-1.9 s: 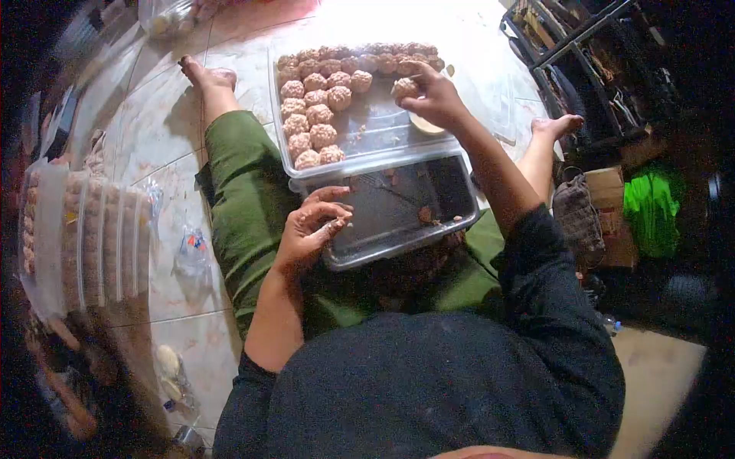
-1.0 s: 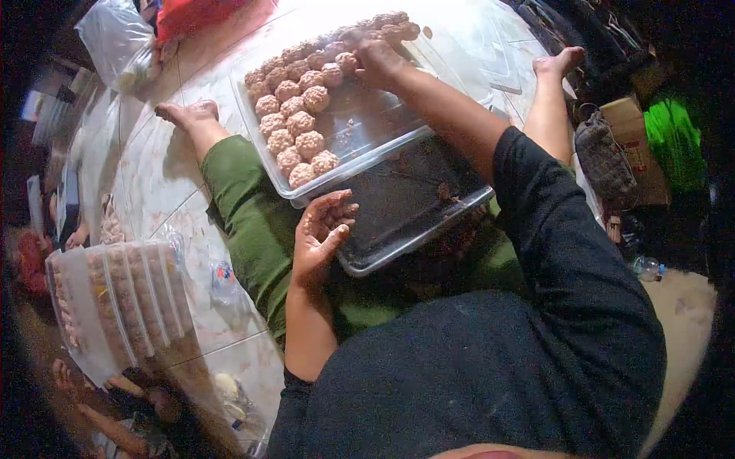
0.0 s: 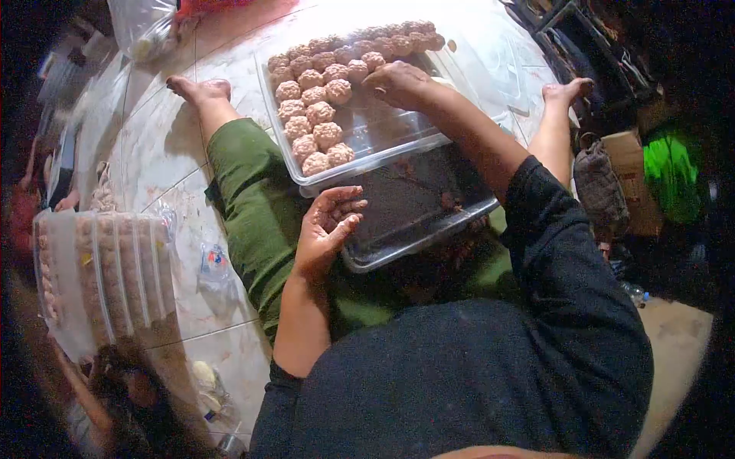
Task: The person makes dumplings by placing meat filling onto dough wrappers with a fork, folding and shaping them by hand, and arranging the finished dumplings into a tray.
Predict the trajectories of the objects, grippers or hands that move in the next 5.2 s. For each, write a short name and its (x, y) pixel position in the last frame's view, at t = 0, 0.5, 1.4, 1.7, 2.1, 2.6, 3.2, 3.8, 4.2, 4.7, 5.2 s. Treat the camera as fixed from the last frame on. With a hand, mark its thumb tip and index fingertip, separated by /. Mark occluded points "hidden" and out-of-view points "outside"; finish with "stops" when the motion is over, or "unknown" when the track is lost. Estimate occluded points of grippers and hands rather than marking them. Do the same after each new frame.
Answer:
open-topped meat dumpling: (372, 61) (372, 61) (372, 61) (372, 61) (372, 61) (372, 61) (372, 61) (372, 61) (372, 61) (374, 65) (381, 78)
round dough wrapper: hidden hidden (429, 94) (429, 95) (434, 88) (409, 160) (382, 200) (388, 199) (392, 202) (396, 208) (407, 206)
left hand: (356, 218)/(351, 191) (357, 219)/(352, 192) (382, 226)/(386, 211) (383, 223)/(383, 209) (386, 223)/(385, 211) (423, 185)/(402, 144) (386, 216)/(390, 181) (389, 215)/(392, 183) (393, 217)/(395, 187) (386, 226)/(395, 191) (404, 219)/(412, 190)
right hand: (371, 90)/(365, 85) (364, 90)/(359, 82) (446, 89)/(443, 90) (447, 80)/(442, 82) (452, 73)/(454, 70) (427, 155)/(415, 140) (380, 70)/(387, 52) (380, 71)/(384, 48) (382, 49)/(390, 44) (375, 78)/(380, 55) (372, 79)/(376, 54)

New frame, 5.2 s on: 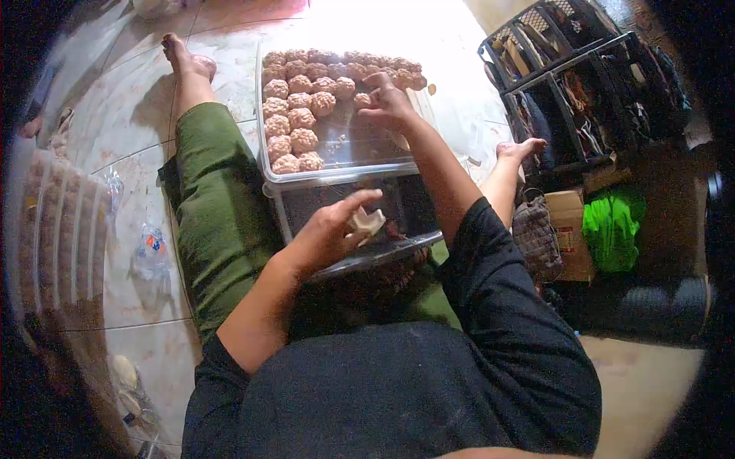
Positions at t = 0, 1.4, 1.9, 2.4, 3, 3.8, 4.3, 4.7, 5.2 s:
open-topped meat dumpling: (363, 102) (306, 190) (300, 190) (315, 207) (308, 199) (310, 199) (303, 199) (343, 215) (346, 129)
round dough wrapper: (366, 223) (364, 147) (364, 147) (364, 147) (364, 147) (364, 147) (364, 147) (364, 147) hidden
metal fork: hidden hidden (407, 198) (355, 210) (348, 199) (342, 207) (389, 193) (378, 209) (365, 228)
left hand: (363, 234)/(377, 208) (341, 220)/(285, 139) (337, 209)/(316, 163) (350, 221)/(335, 198) (337, 205)/(319, 177) (337, 211)/(327, 192) (338, 207)/(317, 165) (365, 265)/(322, 153) (247, 158)/(245, 146)
right hand: (358, 100)/(367, 79) (363, 200)/(357, 185) (418, 211)/(407, 194) (381, 228)/(367, 212) (381, 208)/(366, 193) (368, 226)/(357, 208) (405, 212)/(396, 198) (338, 228)/(341, 163) (341, 132)/(345, 86)

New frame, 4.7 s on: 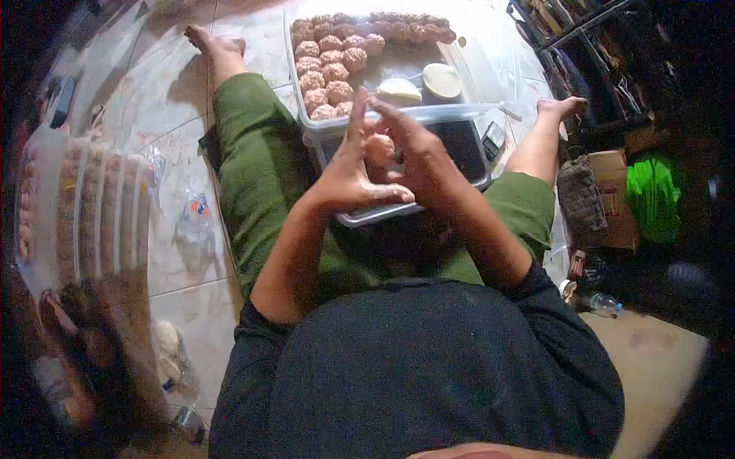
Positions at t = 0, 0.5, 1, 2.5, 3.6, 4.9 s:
open-topped meat dumpling: (379, 149) (378, 77) (358, 72) stops
round dough wrapper: (399, 91) hidden hidden (412, 152) (375, 185) (375, 191)
metal fork: (417, 154) (406, 175) (406, 175) (406, 175) (413, 153) (387, 66)
left hand: (404, 199)/(355, 95) (282, 106)/(280, 96) (257, 104)/(255, 97) (399, 150)/(403, 143) (370, 181)/(368, 174) (375, 182)/(374, 181)
right hand: (376, 166)/(373, 101) (373, 82)/(372, 39) (357, 74)/(371, 43) (417, 151)/(416, 124) (426, 155)/(426, 148) (388, 66)/(384, 59)

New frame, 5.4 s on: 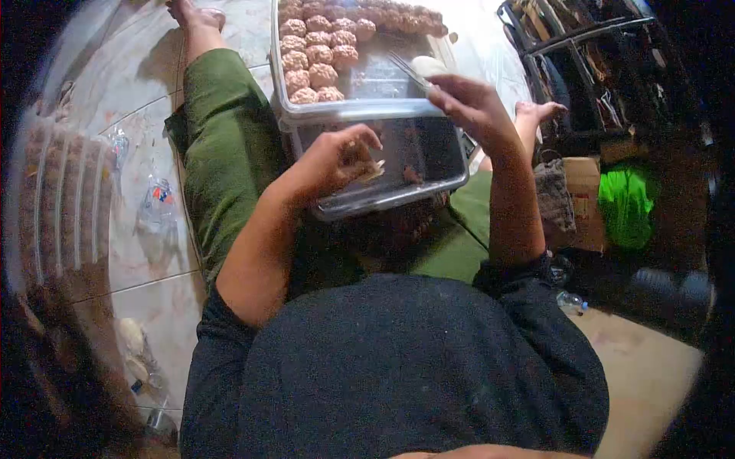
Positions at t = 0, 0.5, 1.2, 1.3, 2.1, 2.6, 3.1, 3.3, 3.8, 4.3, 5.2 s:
round dough wrapper: (371, 172) (404, 174) (323, 100) (285, 90) (245, 91) (251, 92) (257, 95) (265, 97) (322, 127) (420, 168) (435, 197)
metal fork: (420, 79) (423, 143) hidden hidden (356, 151) (345, 164) (359, 181) (362, 187) (381, 168) (467, 162) (474, 220)
lump of pink meat filling: (411, 174) hidden hidden hidden (326, 158) (326, 173) (333, 191) (335, 193) (356, 167) (457, 159) (476, 208)
left hand: (368, 172)/(375, 152) (396, 177)/(394, 168) (293, 85)/(296, 79) (271, 82)/(273, 71) (219, 84)/(234, 68) (219, 85)/(237, 70) (226, 83)/(243, 69) (231, 84)/(247, 68) (293, 106)/(314, 87) (383, 131)/(438, 120) (368, 162)/(452, 155)
right hand: (434, 93)/(428, 83) (419, 159)/(413, 155) (405, 148)/(404, 148) (401, 136)/(397, 139) (368, 159)/(354, 152) (354, 163)/(347, 162) (370, 171)/(362, 169) (375, 177)/(368, 176) (398, 173)/(387, 168) (467, 176)/(468, 159) (481, 233)/(477, 216)

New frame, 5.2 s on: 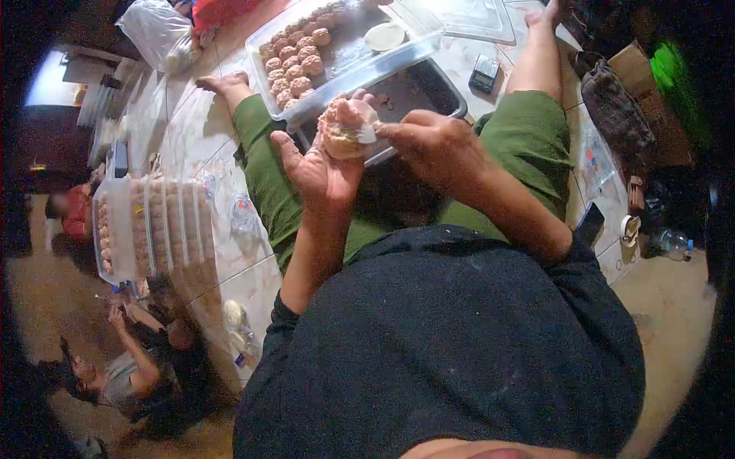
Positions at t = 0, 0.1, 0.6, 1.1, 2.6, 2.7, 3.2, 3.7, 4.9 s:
round dough wrapper: (348, 131) (336, 127) (352, 129) (350, 133) (366, 112) (345, 129) (338, 142) (298, 149) (302, 144)
metal fork: (377, 132) (385, 108) (404, 103) (377, 147) (410, 67) (383, 69) (379, 140) (371, 143) hidden
lump of pink meat filling: (343, 122) (331, 119) (350, 123) (348, 130) (365, 109) (347, 124) (336, 139) (296, 147) (300, 141)
left hand: (271, 132)/(340, 95) (280, 121)/(332, 93) (263, 132)/(344, 96) (266, 140)/(345, 100) (350, 152)/(328, 92) (361, 141)/(339, 82) (370, 136)/(340, 89) (348, 139)/(283, 105) (354, 135)/(266, 95)
right hand: (405, 143)/(385, 128) (413, 123)/(398, 107) (430, 113)/(413, 102) (398, 160)/(386, 148) (398, 91)/(385, 106) (370, 107)/(359, 121) (371, 145)/(356, 137) (369, 157)/(352, 143) (362, 134)/(358, 134)

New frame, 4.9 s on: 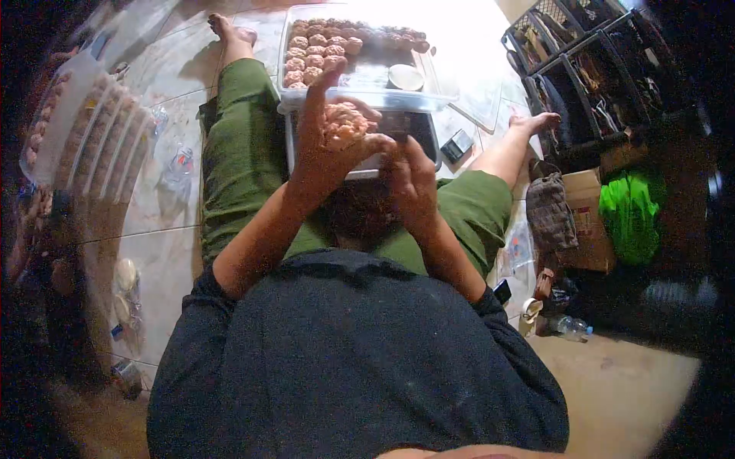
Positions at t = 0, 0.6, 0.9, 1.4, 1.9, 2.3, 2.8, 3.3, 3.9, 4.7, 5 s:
round dough wrapper: (343, 126) (346, 111) (340, 128) (350, 126) (336, 129) (346, 130) (333, 126) (335, 138) (344, 141) (346, 142) (340, 147)
metal fork: hidden hidden hidden (371, 136) (391, 149) (380, 142) (445, 93) (427, 164) (380, 160) (390, 156) (373, 154)
lump of pink meat filling: (343, 123) (347, 108) (340, 125) (350, 120) (337, 126) (346, 127) (334, 123) (336, 135) (345, 138) (347, 139) (341, 145)
left hand: (393, 145)/(344, 66) (396, 134)/(330, 54) (374, 134)/(338, 59) (374, 140)/(329, 51) (363, 133)/(356, 125) (358, 130)/(349, 127) (356, 144)/(330, 93) (362, 142)/(352, 122) (369, 148)/(362, 139) (363, 153)/(324, 85) (360, 159)/(358, 144)
right hand: (392, 148)/(382, 146) (360, 159)/(357, 145) (376, 151)/(375, 150) (375, 154)/(372, 150) (409, 156)/(410, 144) (388, 148)/(393, 143) (452, 111)/(457, 100) (442, 171)/(437, 168) (395, 169)/(394, 154) (403, 164)/(393, 155) (390, 171)/(383, 156)

